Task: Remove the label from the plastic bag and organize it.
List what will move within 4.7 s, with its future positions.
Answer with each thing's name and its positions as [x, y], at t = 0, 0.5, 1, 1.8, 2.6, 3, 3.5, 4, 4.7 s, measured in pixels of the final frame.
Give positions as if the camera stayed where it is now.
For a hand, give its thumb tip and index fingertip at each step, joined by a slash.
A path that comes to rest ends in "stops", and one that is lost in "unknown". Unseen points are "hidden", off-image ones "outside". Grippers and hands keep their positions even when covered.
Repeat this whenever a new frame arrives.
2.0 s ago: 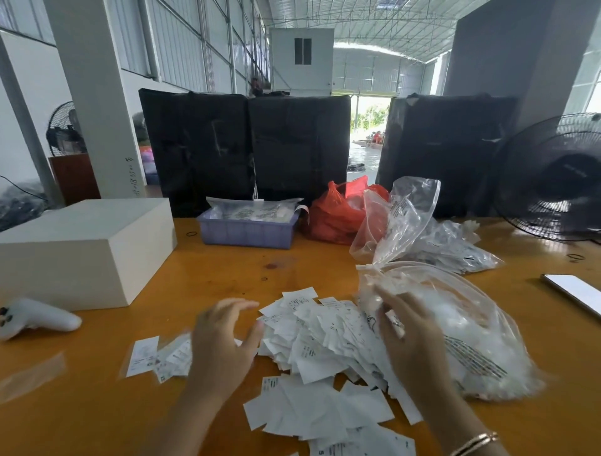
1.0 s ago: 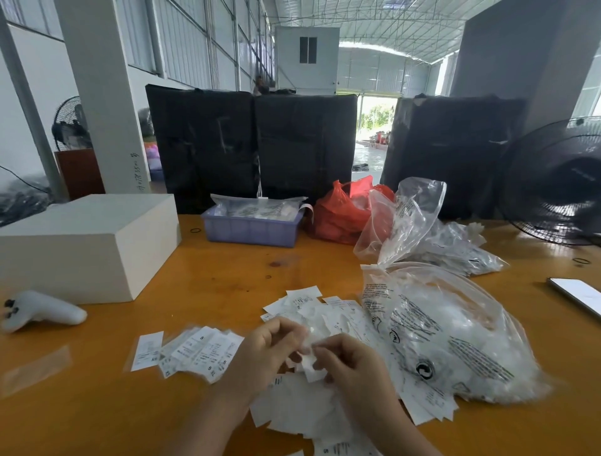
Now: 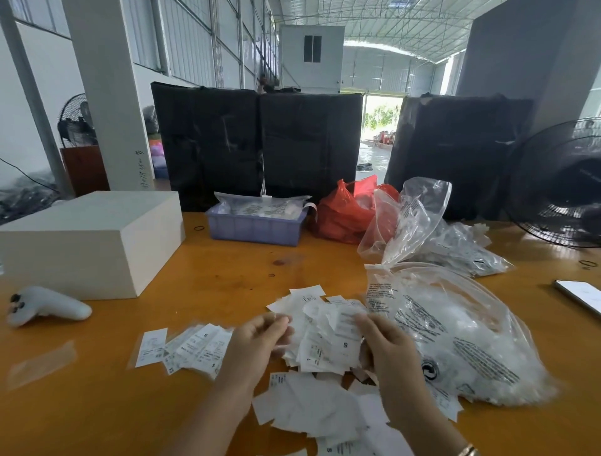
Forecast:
small clear plastic bag: [285, 333] [316, 344] [305, 336] [318, 334] [319, 339] [322, 352] [319, 347] [232, 333] [224, 354]
white printed label marked S: [348, 335] [365, 315] [362, 334] [354, 332] [346, 341] [336, 351] [319, 347] [232, 333] [224, 354]
left hand: [285, 320]/[292, 321] [319, 345]/[316, 336] [305, 333]/[311, 330] [316, 338]/[314, 326] [314, 330]/[321, 341] [325, 343]/[327, 347] [316, 333]/[318, 333] [232, 313]/[235, 309] [322, 357]/[333, 356]
right hand: [352, 317]/[344, 329] [361, 327]/[368, 315] [354, 335]/[349, 332] [343, 332]/[343, 311] [340, 340]/[339, 313] [331, 346]/[331, 310] [328, 340]/[325, 340] [327, 356]/[321, 347] [442, 327]/[428, 305]

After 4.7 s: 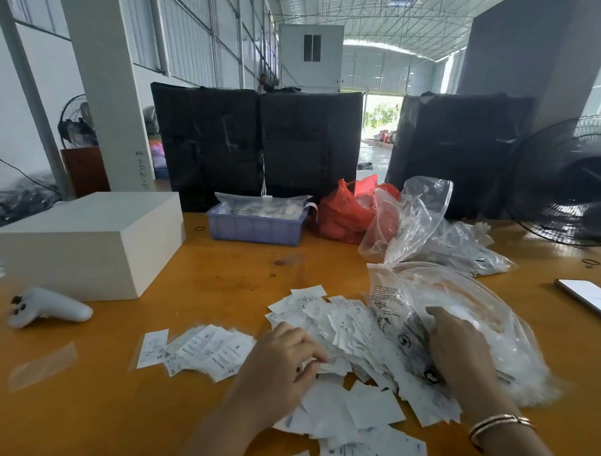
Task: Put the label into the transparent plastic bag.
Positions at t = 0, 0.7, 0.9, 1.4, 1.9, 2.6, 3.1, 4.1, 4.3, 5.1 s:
small clear plastic bag: hidden [331, 334] [325, 340] [322, 339] [315, 332] [288, 327] [303, 335] [314, 337] [316, 336] [314, 350]
white printed label: hidden hidden hidden hidden [322, 358] [329, 371] [351, 322] [346, 333] [347, 331] [324, 352]
left hand: [323, 358]/[334, 357] [324, 332]/[335, 347] [314, 328]/[326, 334] [318, 334]/[320, 348] [303, 323]/[304, 327] [293, 317]/[291, 318] [308, 332]/[309, 326] [320, 338]/[317, 332] [319, 337]/[315, 328] [320, 338]/[320, 334]
right hand: [444, 327]/[430, 304] [346, 337]/[344, 316] [337, 347]/[328, 330] [349, 323]/[327, 332] [334, 335]/[327, 346] [322, 374]/[315, 376] [356, 322]/[349, 311] [336, 336]/[337, 321] [339, 333]/[340, 321] [326, 354]/[316, 335]

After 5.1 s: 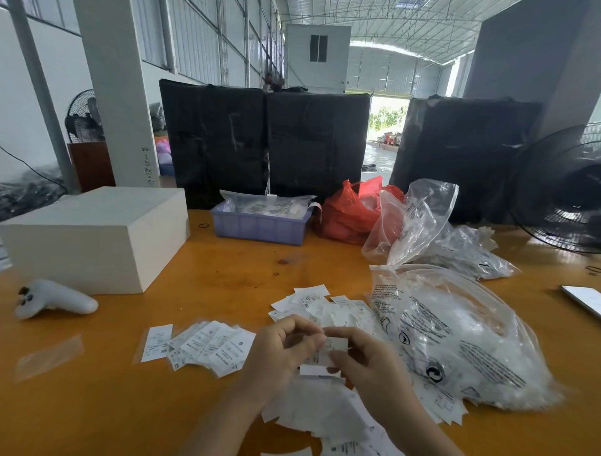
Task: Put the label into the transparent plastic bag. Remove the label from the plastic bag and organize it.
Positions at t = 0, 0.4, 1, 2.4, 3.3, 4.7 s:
small clear plastic bag: [318, 348] [321, 346] [278, 326] [231, 352] stops
white printed label: [329, 351] [321, 348] [278, 326] [231, 352] stops
small clear plastic bag: hidden hidden hidden [380, 306] [323, 342] [308, 338]
left hand: [324, 337]/[324, 333] [325, 332]/[324, 331] [284, 307]/[285, 309] [311, 321]/[317, 321] [314, 327]/[321, 339] [310, 327]/[311, 331]
right hand: [329, 353]/[320, 334] [326, 355]/[331, 326] [363, 324]/[353, 317] [371, 319]/[379, 291] [331, 336]/[327, 345] [353, 328]/[350, 324]

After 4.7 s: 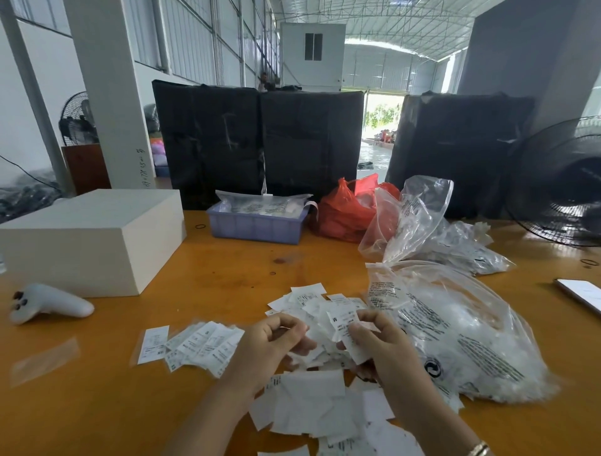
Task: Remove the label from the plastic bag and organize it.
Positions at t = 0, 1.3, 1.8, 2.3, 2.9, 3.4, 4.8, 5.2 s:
small clear plastic bag: [303, 336] [307, 344] [309, 339] [308, 340] [305, 344] [313, 343] [313, 348] [313, 349]
white printed label: [351, 334] [333, 353] [344, 343] [346, 341] [335, 348] [346, 338] [339, 351] [339, 356]
left hand: [305, 325]/[307, 329] [312, 332]/[314, 339] [312, 331]/[312, 334] [312, 332]/[310, 333] [312, 328]/[314, 334] [318, 336]/[316, 334] [323, 336]/[319, 335] [320, 330]/[314, 335]
right hand: [348, 325]/[346, 322] [327, 354]/[318, 339] [333, 339]/[329, 324] [336, 336]/[332, 321] [326, 351]/[321, 332] [336, 340]/[331, 324] [330, 347]/[328, 326] [331, 348]/[326, 347]

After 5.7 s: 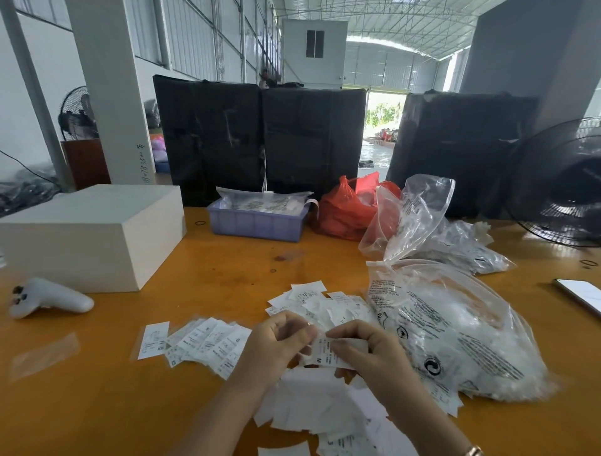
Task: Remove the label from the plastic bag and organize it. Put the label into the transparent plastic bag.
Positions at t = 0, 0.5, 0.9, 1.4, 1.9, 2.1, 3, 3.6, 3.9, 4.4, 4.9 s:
small clear plastic bag: [311, 345] [312, 342] [308, 338] [303, 336] [304, 339] [302, 342] [299, 330] [242, 342] [249, 344] [249, 344] hidden
white printed label: [339, 353] [340, 346] [343, 333] [349, 329] [329, 344] [324, 351] [295, 328] [242, 342] [249, 344] [249, 344] hidden
small clear plastic bag: hidden hidden hidden hidden hidden hidden hidden hidden [423, 306] [326, 339] [289, 323]
left hand: [318, 327]/[313, 330] [321, 325]/[326, 327] [313, 319]/[313, 327] [310, 315]/[310, 325] [313, 318]/[312, 324] [319, 322]/[317, 326] [317, 321]/[312, 318] [256, 320]/[249, 313] [264, 315]/[259, 309] [323, 329]/[329, 336] [287, 313]/[285, 315]
right hand: [330, 342]/[325, 342] [329, 346]/[330, 338] [332, 334]/[338, 314] [339, 328]/[344, 313] [320, 347]/[321, 330] [317, 351]/[315, 336] [325, 339]/[320, 338] [434, 323]/[417, 304] [430, 317]/[420, 300] [331, 340]/[327, 325] [338, 332]/[326, 327]

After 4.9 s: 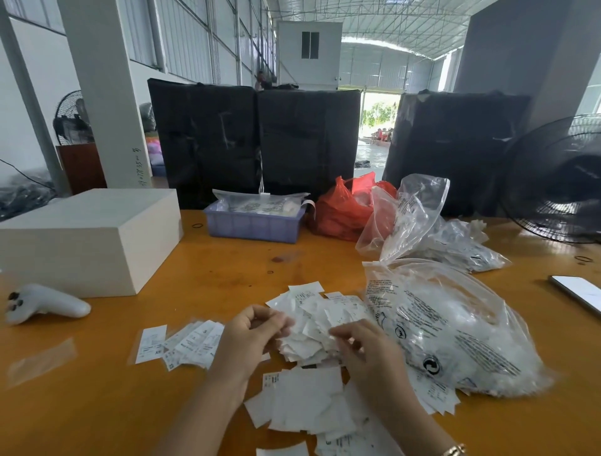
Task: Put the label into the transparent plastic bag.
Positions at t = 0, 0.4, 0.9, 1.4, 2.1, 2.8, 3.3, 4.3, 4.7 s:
small clear plastic bag: [286, 324] [266, 299] [294, 331] [306, 335] [303, 331] [300, 332] [307, 330] stops
white printed label marked M: hidden [314, 344] [341, 315] [350, 317] [352, 312] [334, 330] [345, 317] [354, 321] [352, 321]
left hand: [284, 315]/[282, 316] [262, 306]/[268, 300] [292, 321]/[291, 323] [314, 336]/[310, 325] [300, 319]/[314, 318] [299, 318]/[312, 318] [309, 329]/[310, 318] [309, 332]/[314, 327] [307, 324]/[316, 323]
right hand: [335, 333]/[323, 327] [306, 375]/[311, 371] [353, 315]/[349, 321] [355, 320]/[354, 320] [356, 316]/[355, 314] [342, 327]/[341, 328] [350, 321]/[349, 320] [340, 326]/[344, 327] [341, 324]/[342, 326]

